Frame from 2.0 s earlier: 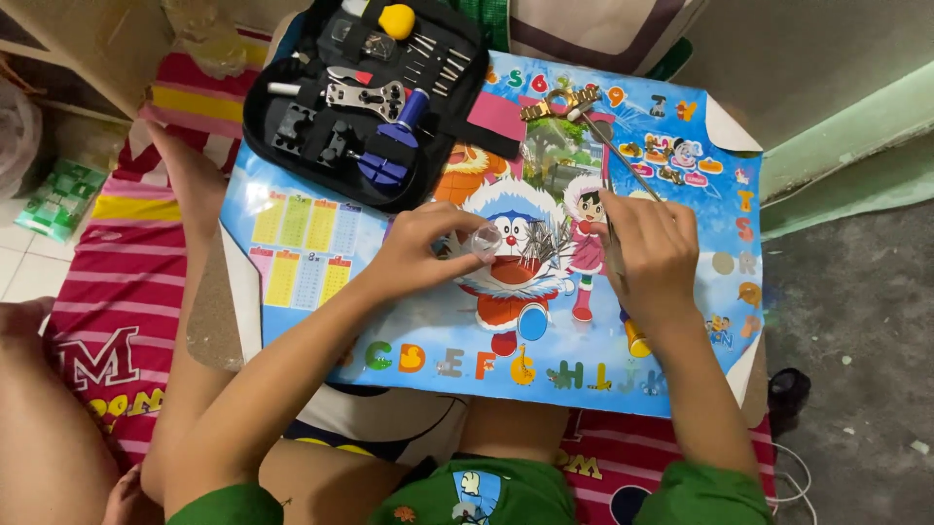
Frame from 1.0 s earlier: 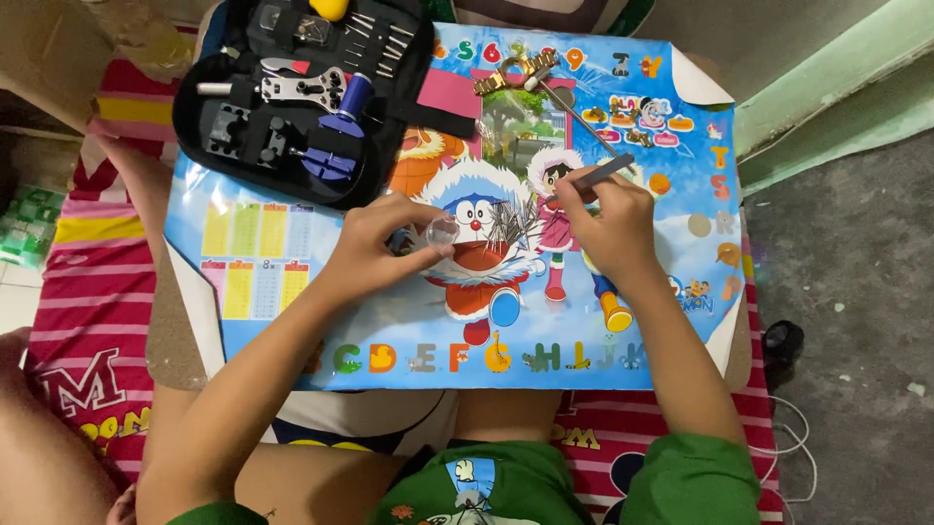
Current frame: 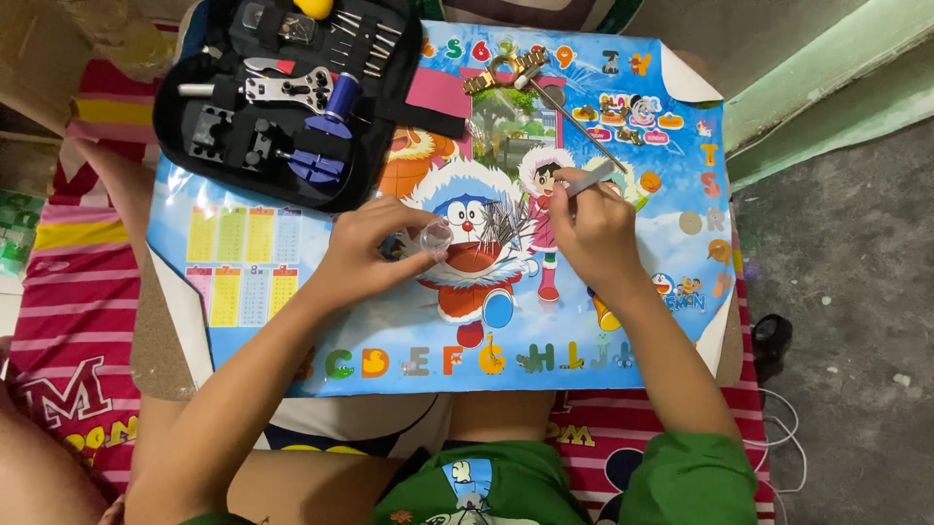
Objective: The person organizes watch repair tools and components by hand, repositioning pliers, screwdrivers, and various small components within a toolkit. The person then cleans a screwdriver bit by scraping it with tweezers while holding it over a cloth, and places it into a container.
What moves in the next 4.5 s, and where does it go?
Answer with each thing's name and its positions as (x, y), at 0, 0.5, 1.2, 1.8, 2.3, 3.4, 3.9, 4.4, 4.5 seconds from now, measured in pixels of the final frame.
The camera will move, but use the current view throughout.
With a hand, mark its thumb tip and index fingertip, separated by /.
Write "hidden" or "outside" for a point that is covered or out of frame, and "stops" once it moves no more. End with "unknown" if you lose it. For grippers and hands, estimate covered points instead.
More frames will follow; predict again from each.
metal tweezers: (584, 182) (573, 236) (577, 187) (582, 177) (610, 181) (594, 240) (611, 217) stops
small clear plastic container: (429, 238) (441, 249) stops
right hand: (560, 184)/(558, 175) (548, 230)/(535, 218) (552, 188)/(551, 192) (562, 178)/(554, 186) (578, 177)/(567, 184) (564, 221)/(567, 220) (581, 211)/(585, 203) (584, 210)/(594, 197) (586, 209)/(593, 199)

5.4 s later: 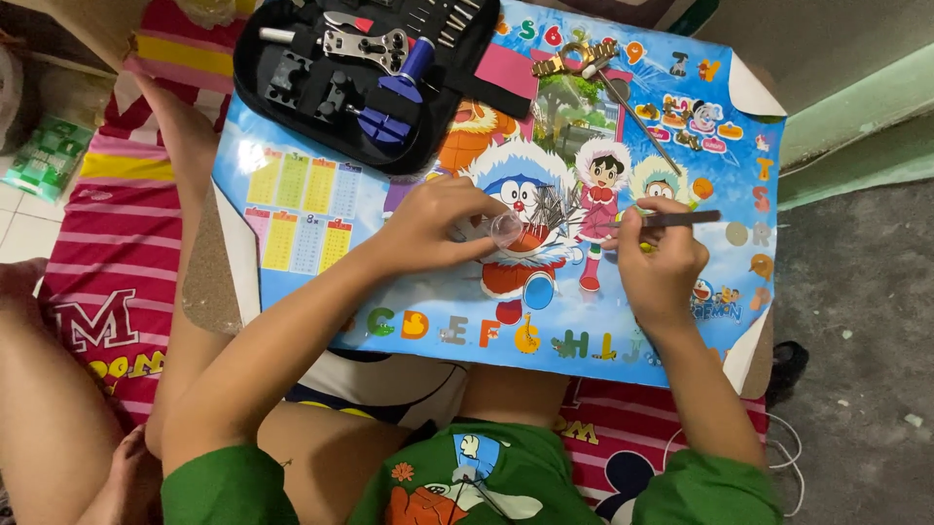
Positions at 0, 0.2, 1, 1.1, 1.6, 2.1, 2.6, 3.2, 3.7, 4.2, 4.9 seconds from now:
metal tweezers: (661, 220) (682, 233) (589, 208) (595, 208) (639, 188) (635, 166) (616, 137) (604, 139) (630, 162) (575, 199) (583, 170)
right hand: (631, 210)/(640, 201) (643, 216)/(654, 210) (544, 200)/(558, 196) (548, 199)/(562, 194) (586, 175)/(596, 172) (619, 193)/(635, 186) (599, 157)/(627, 185) (589, 157)/(618, 188) (582, 159)/(588, 199) (533, 200)/(545, 226) (579, 185)/(612, 208)

